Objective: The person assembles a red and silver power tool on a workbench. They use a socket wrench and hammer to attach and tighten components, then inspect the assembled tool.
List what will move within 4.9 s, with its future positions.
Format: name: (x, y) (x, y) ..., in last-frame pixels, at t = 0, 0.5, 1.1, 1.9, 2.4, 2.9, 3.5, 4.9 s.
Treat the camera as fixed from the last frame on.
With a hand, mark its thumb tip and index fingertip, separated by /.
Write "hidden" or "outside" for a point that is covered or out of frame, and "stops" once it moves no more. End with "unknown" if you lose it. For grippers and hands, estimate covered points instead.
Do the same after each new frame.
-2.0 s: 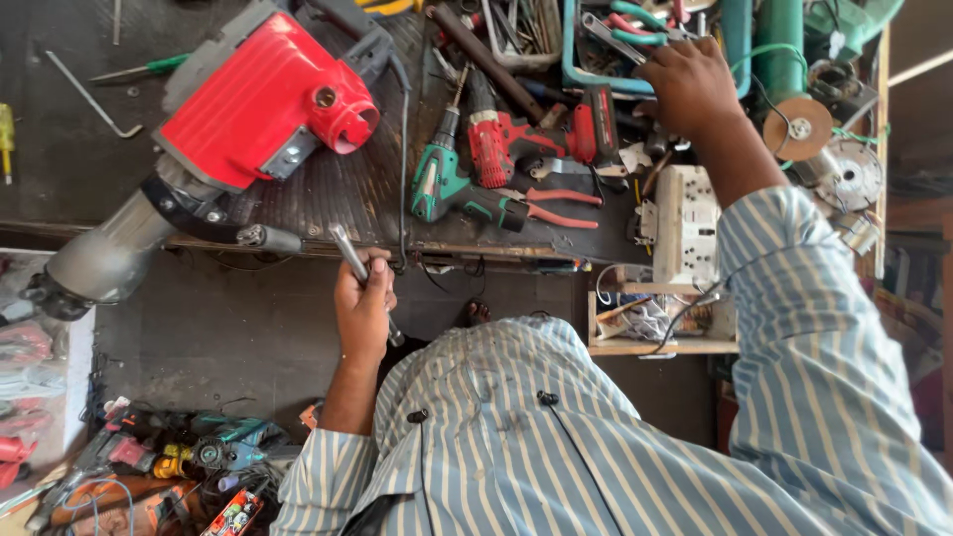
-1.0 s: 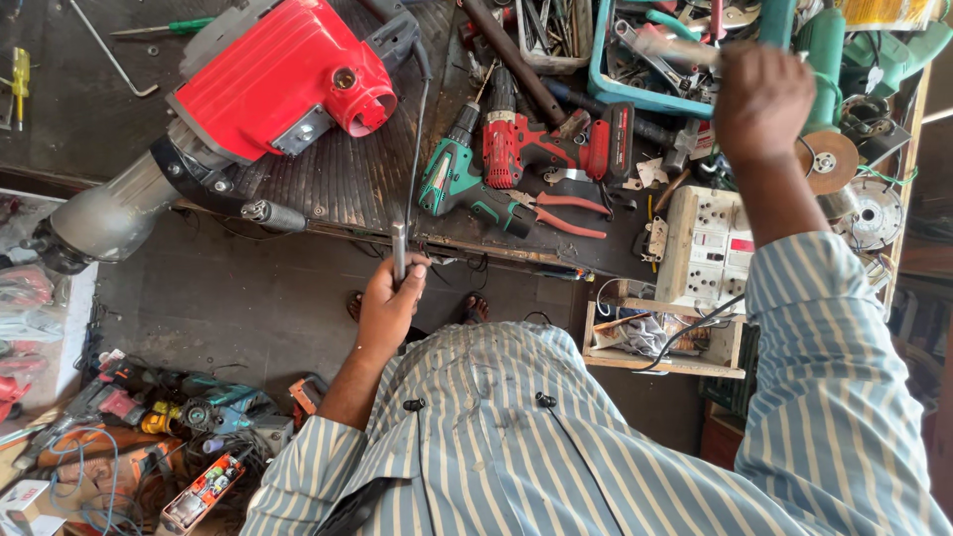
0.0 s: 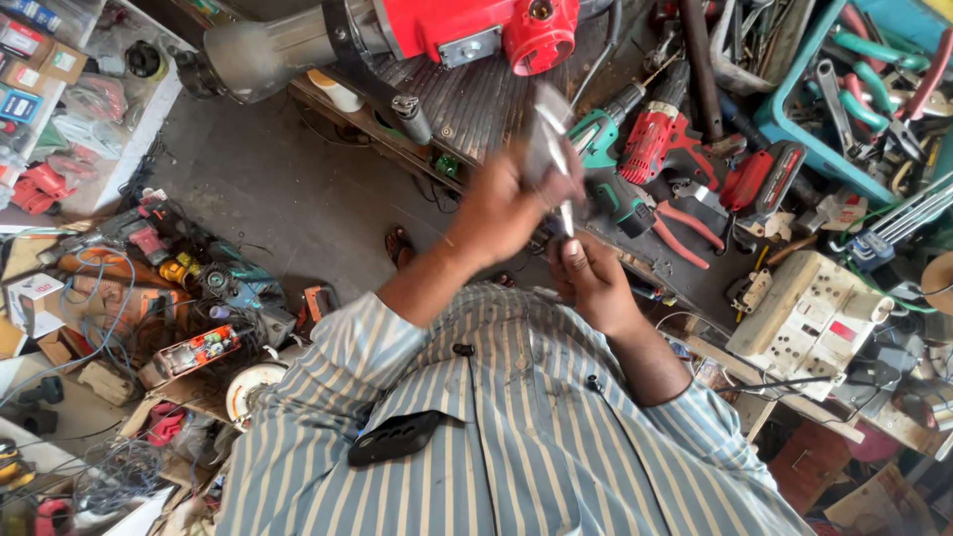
steel socket extension bar: (539, 156) (467, 167) (461, 207) (225, 189) (176, 185) outside (253, 187) (323, 70)
L-shaped steel wrench handle: (563, 208) (605, 227) (597, 218) (378, 172) (312, 188) (300, 171) (335, 125) (361, 104)
left hand: (575, 153)/(575, 154) (510, 204)/(523, 181) (512, 225)/(522, 200) (281, 191)/(281, 162) (246, 188)/(258, 171) outside/(8, 46) (250, 214)/(277, 202) (349, 121)/(327, 97)
right hand: (573, 245)/(554, 263) (557, 238)/(562, 221) (536, 242)/(552, 210) (358, 186)/(356, 163) (317, 199)/(296, 160) (299, 186)/(299, 185) (359, 124)/(322, 137) (347, 135)/(358, 103)

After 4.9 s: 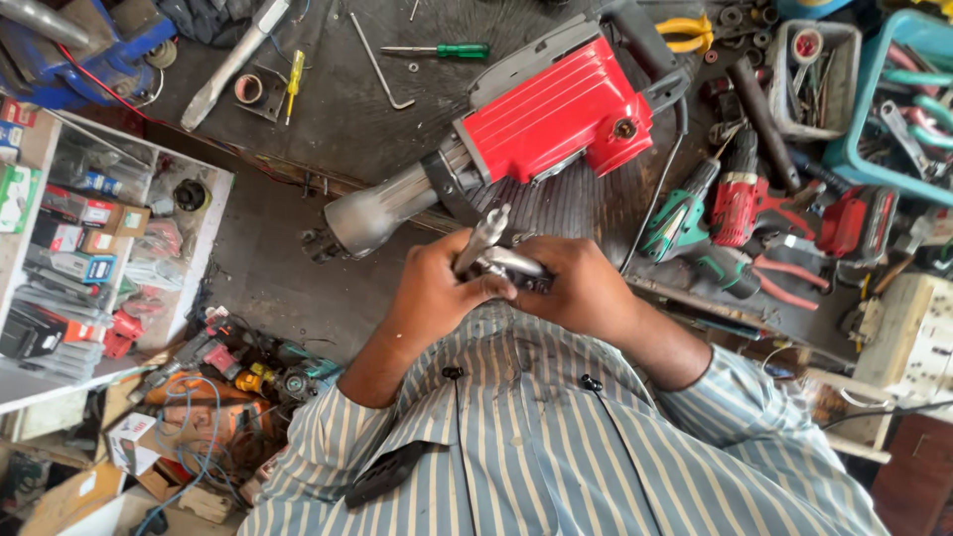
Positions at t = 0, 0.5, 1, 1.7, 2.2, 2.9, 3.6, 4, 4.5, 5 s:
steel socket extension bar: (478, 246) (448, 229) (407, 261) (405, 246) (302, 273) (258, 255) (280, 192) (369, 207) (375, 193) (377, 180)
L-shaped steel wrench handle: (518, 268) hidden hidden (577, 156) (523, 198) (390, 415) (431, 367) (308, 271) (304, 238) hidden
left hand: (515, 288)/(480, 264) (464, 226)/(469, 225) (408, 259)/(405, 221) (416, 252)/(451, 243) (315, 273)/(356, 260) (269, 244)/(303, 258) (350, 231)/(368, 230) (337, 259)/(329, 234) (340, 232)/(336, 205) (331, 220)/(330, 191)

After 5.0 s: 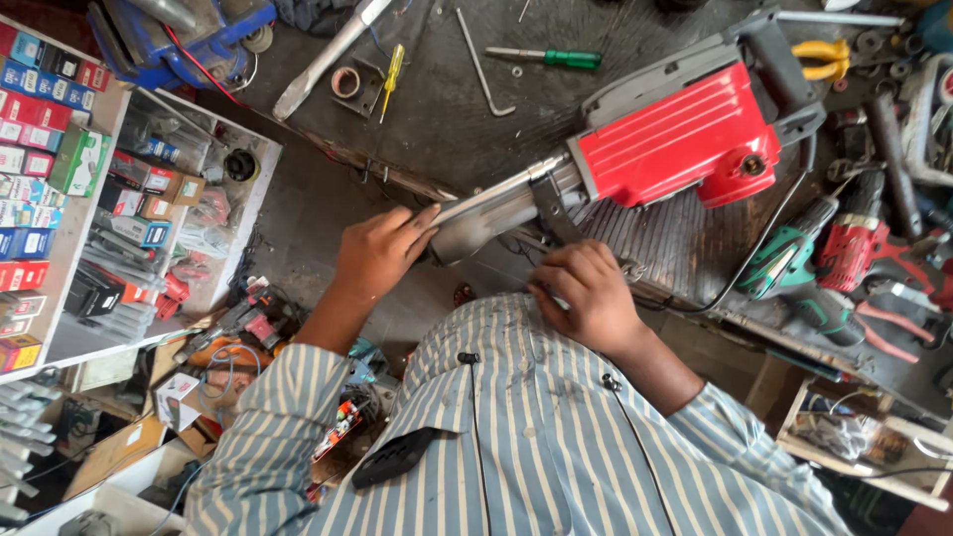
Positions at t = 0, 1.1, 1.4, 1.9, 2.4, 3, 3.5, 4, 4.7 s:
steel socket extension bar: (484, 195) (476, 209) (474, 206) (475, 208) (473, 200) (463, 207) (473, 207) (469, 207) (467, 202)
L-shaped steel wrench handle: hidden (376, 255) (374, 260) (367, 273) (368, 302) (355, 273) (340, 223) (347, 230) (385, 263)
left hand: (433, 232)/(437, 204) (385, 233)/(391, 214) (387, 231)/(392, 226) (383, 261)/(393, 261) (401, 340)/(373, 323) (329, 253)/(345, 273) (307, 145)/(316, 139) (352, 184)/(352, 186) (395, 265)/(395, 243)
right hand: (533, 288)/(537, 274) (500, 255)/(442, 206) (501, 242)/(452, 198) (498, 240)/(457, 199) (497, 244)/(464, 197) (496, 241)/(464, 199) (497, 246)/(467, 202) (499, 245)/(467, 200) (495, 235)/(465, 189)

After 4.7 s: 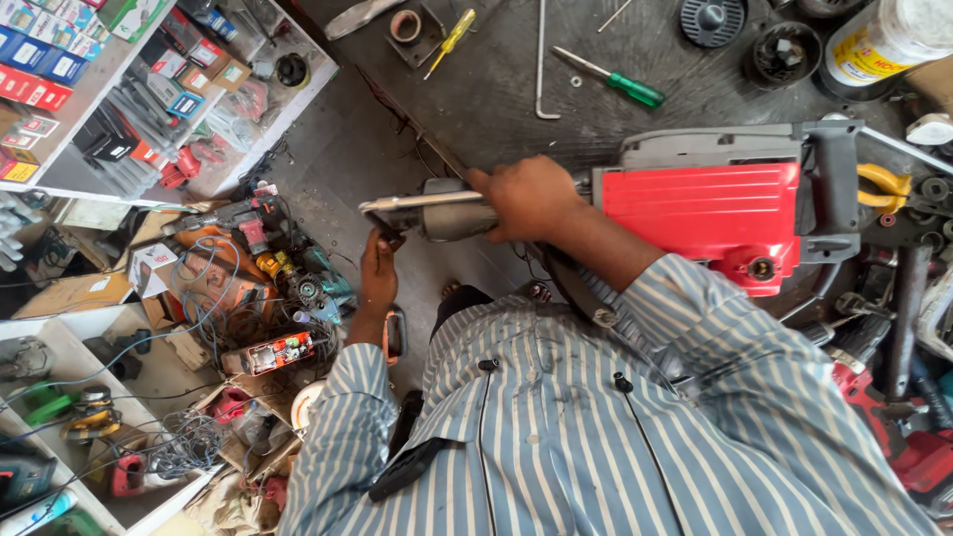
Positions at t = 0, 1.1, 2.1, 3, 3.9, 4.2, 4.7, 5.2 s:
L-shaped steel wrench handle: (378, 222) (381, 254) (372, 190) (367, 167) (345, 148) (373, 206) (337, 242) (374, 207)
left hand: (386, 228)/(396, 206) (414, 311)/(385, 276) (366, 122)/(399, 149) (375, 92)/(381, 100) (343, 60)/(335, 55) (382, 186)/(401, 185) (364, 273)/(311, 263) (372, 185)/(403, 189)
right hand: (492, 238)/(480, 182) (435, 240)/(415, 183) (435, 247)/(417, 190) stops

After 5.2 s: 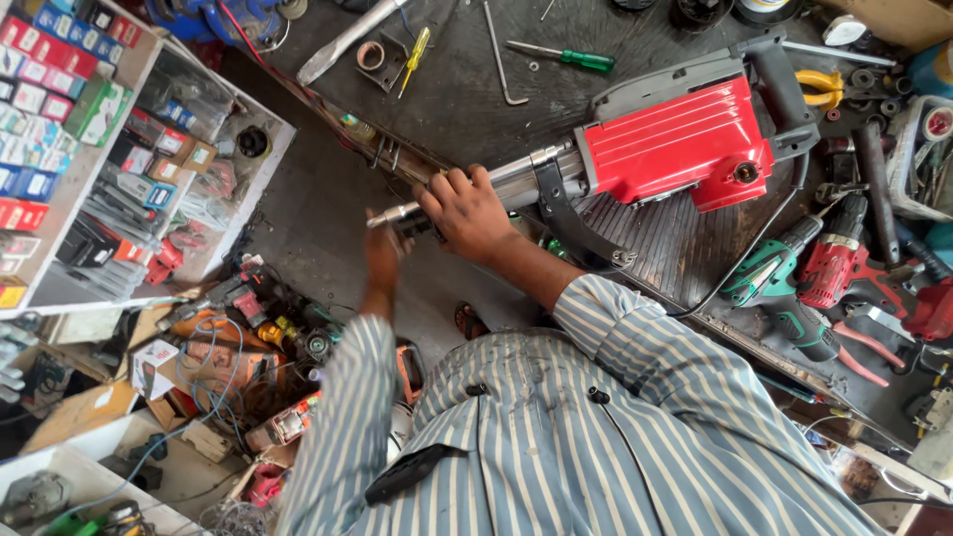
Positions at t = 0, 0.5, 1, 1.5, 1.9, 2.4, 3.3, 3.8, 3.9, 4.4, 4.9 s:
L-shaped steel wrench handle: (375, 223) (348, 243) (389, 256) (376, 223) (382, 222) (377, 218) (385, 212) (387, 241) (378, 242) (330, 216) (381, 240)
left hand: (369, 202)/(398, 201) (358, 245)/(330, 265) (374, 180)/(366, 154) (400, 219)/(391, 203) (404, 218)/(395, 203) (396, 215)/(387, 201) (398, 210)/(389, 196) (387, 213)/(362, 186) (395, 242)/(364, 224) (331, 210)/(300, 192) (379, 238)/(408, 244)

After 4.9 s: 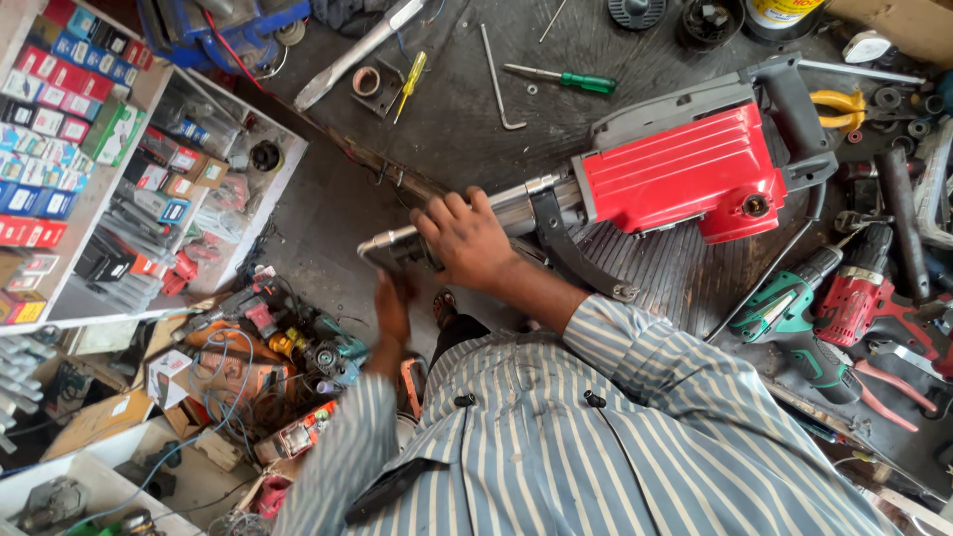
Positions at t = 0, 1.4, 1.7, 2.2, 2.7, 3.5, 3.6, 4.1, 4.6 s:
L-shaped steel wrench handle: (378, 265) (322, 212) (365, 246) (324, 258) (379, 280) (377, 274) (375, 288) (344, 205) (350, 296)
left hand: (375, 264)/(406, 269) (320, 186)/(304, 200) (349, 213)/(391, 210) (286, 303)/(324, 264) (393, 304)/(407, 292) (383, 281)/(388, 265) (388, 324)/(389, 311) (281, 165)/(352, 158) (288, 362)/(348, 364)

